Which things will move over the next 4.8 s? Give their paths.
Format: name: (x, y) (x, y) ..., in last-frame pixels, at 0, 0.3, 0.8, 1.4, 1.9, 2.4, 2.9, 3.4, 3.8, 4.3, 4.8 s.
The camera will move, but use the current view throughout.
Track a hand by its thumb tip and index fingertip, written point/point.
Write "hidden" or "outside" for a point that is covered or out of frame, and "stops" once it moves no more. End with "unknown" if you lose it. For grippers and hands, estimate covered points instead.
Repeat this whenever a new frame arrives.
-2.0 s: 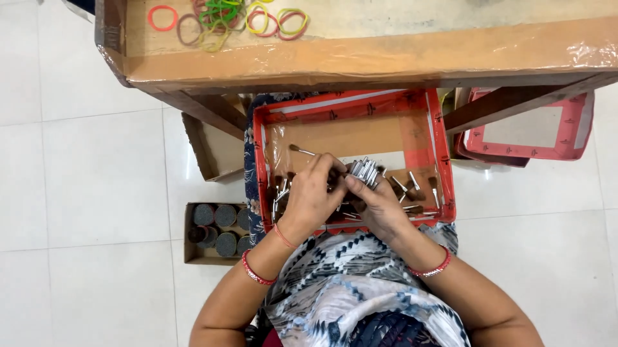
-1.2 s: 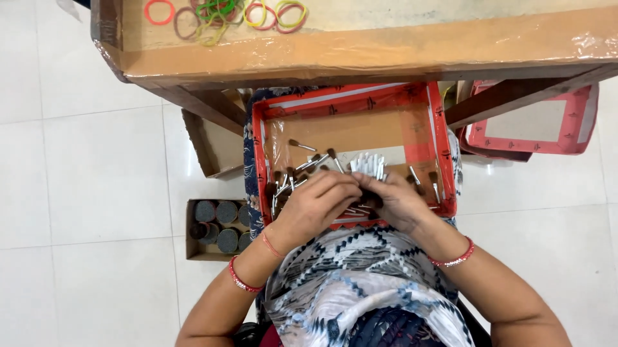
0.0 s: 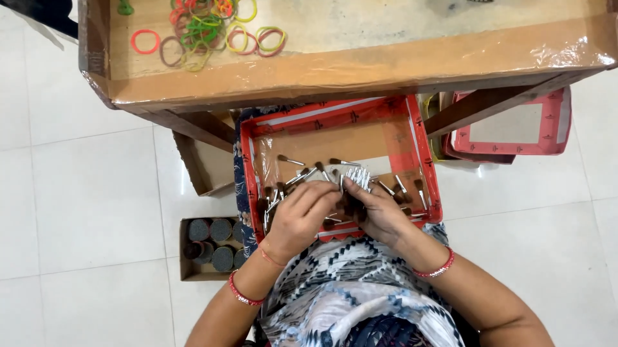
bundle of small brush heads: (355, 185) (347, 190) (374, 195) (386, 182) (389, 181) (397, 181) (385, 187) (408, 180) (387, 181) (396, 179) (401, 182)
left hand: (332, 204)/(334, 191) (353, 230)/(349, 171) (335, 186)/(338, 166) (320, 185)/(328, 173) (345, 179)/(344, 168) (350, 186)/(354, 171) (352, 184)/(347, 173) (305, 144)/(301, 134) (365, 180)/(362, 170) (375, 184)/(372, 169) (370, 191)/(375, 175)
right hand: (352, 182)/(342, 185) (343, 191)/(334, 187) (360, 194)/(356, 201) (376, 173)/(372, 178) (381, 175)/(374, 179) (387, 174)/(384, 180) (371, 184)/(368, 188) (396, 176)/(394, 178) (377, 178)/(373, 182) (387, 175)/(375, 176) (392, 177)/(386, 186)

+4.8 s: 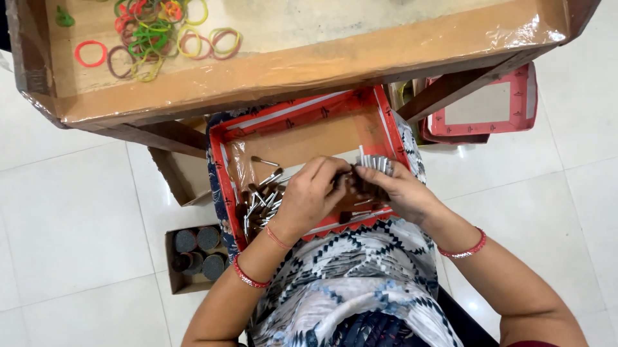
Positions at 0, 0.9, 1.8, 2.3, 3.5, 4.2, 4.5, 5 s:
bundle of small brush heads: (373, 172) (379, 162) (378, 164) (351, 176) (376, 170) (365, 169) (360, 172) (344, 181)
left hand: (342, 183)/(345, 167) (348, 172)/(348, 151) (348, 174)/(351, 158) (354, 210)/(360, 148) (310, 176)/(313, 166) (294, 144)/(298, 127) (338, 187)/(347, 176) (323, 200)/(332, 187)
right hand: (365, 167)/(360, 177) (370, 157)/(361, 155) (371, 159)/(362, 162) (341, 181)/(332, 176) (358, 167)/(357, 168) (351, 166)/(348, 167) (353, 165)/(345, 167) (343, 176)/(334, 177)

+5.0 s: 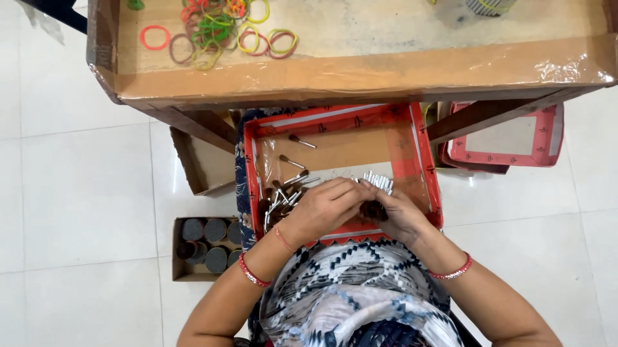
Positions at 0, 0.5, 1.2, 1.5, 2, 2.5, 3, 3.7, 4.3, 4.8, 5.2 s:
bundle of small brush heads: (376, 191) (378, 193) (360, 207) (359, 214) (368, 203) (364, 207) (357, 191) (362, 187) (361, 182) (359, 186) (352, 192)
left hand: (356, 205)/(368, 194) (323, 204)/(321, 195) (361, 237)/(373, 183) (358, 245)/(367, 192) (275, 231)/(277, 208) (289, 217)/(285, 210) (324, 214)/(320, 204) (342, 211)/(324, 191) (347, 214)/(334, 201) (333, 203)/(330, 192) (349, 224)/(337, 173)
right hand: (372, 186)/(362, 186) (367, 193)/(364, 190) (347, 206)/(340, 200) (349, 214)/(339, 202) (355, 205)/(350, 202) (351, 209)/(347, 206) (347, 190)/(341, 186) (352, 185)/(344, 182) (352, 176)/(343, 176) (354, 181)/(344, 178) (343, 193)/(335, 184)

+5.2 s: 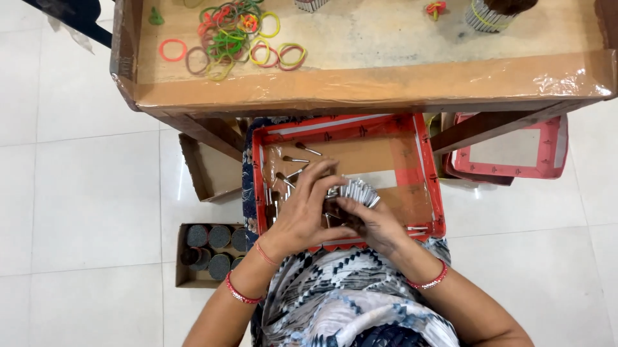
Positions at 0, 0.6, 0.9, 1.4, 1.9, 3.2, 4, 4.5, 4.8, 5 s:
bundle of small brush heads: (355, 198) (356, 230) (368, 204) (372, 203) (363, 193) (349, 218) (371, 199) (363, 202) (360, 216) (365, 212)
left hand: (353, 228)/(342, 178) (364, 255)/(372, 213) (299, 177)/(294, 167) (323, 183)/(316, 174) (337, 205)/(336, 194) (350, 244)/(350, 193) (325, 186)/(323, 175) (350, 219)/(343, 187) (359, 242)/(371, 194) (333, 175)/(329, 154)
right hand: (346, 200)/(338, 191) (345, 231)/(336, 214) (352, 210)/(348, 209) (360, 197)/(357, 195) (354, 189)/(349, 185) (341, 220)/(333, 212) (361, 195)/(356, 192) (354, 201)/(348, 196) (351, 217)/(344, 207) (357, 215)/(350, 208)

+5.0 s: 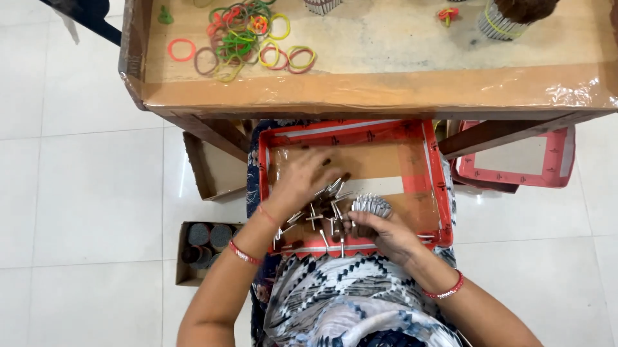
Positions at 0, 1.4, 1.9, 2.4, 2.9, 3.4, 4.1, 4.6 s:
bundle of small brush heads: (368, 212) (364, 208) (354, 216) (370, 207) (367, 202) (373, 200) (372, 199) (384, 203)
left hand: (337, 174)/(333, 153) (325, 204)/(321, 197) (355, 247)/(359, 185) (283, 188)/(289, 177) (294, 199)/(294, 186) (304, 193)/(313, 179) (348, 210)/(346, 196) (330, 211)/(324, 202)
right hand: (359, 215)/(352, 208) (354, 208)/(350, 201) (346, 219)/(340, 211) (356, 208)/(352, 204) (355, 202)/(354, 199) (361, 199)/(360, 195) (360, 198)/(355, 193) (371, 203)/(370, 197)

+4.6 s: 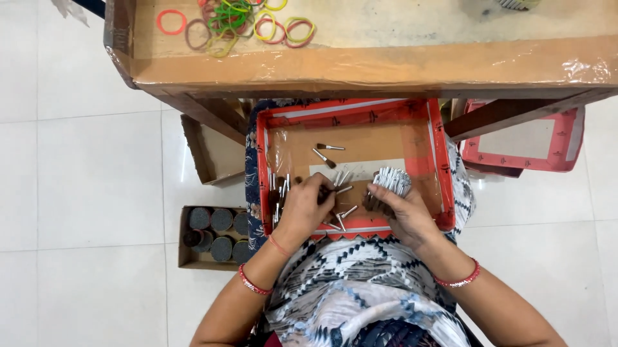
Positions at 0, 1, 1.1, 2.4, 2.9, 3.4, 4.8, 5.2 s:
bundle of small brush heads: (389, 187) (359, 200) (357, 211) (375, 201) (371, 199) (381, 191) (390, 184) (395, 181)
left hand: (333, 195)/(327, 186) (359, 237)/(365, 173) (359, 236)/(373, 187) (297, 217)/(298, 199) (313, 199)/(312, 187) (327, 170)/(328, 154) (336, 162)/(336, 150) (303, 159)/(301, 147)
right hand: (376, 188)/(375, 181) (350, 207)/(342, 194) (349, 216)/(341, 197) (364, 200)/(359, 196) (359, 199)/(356, 194) (369, 192)/(366, 187) (374, 181)/(374, 173) (381, 180)/(382, 176)

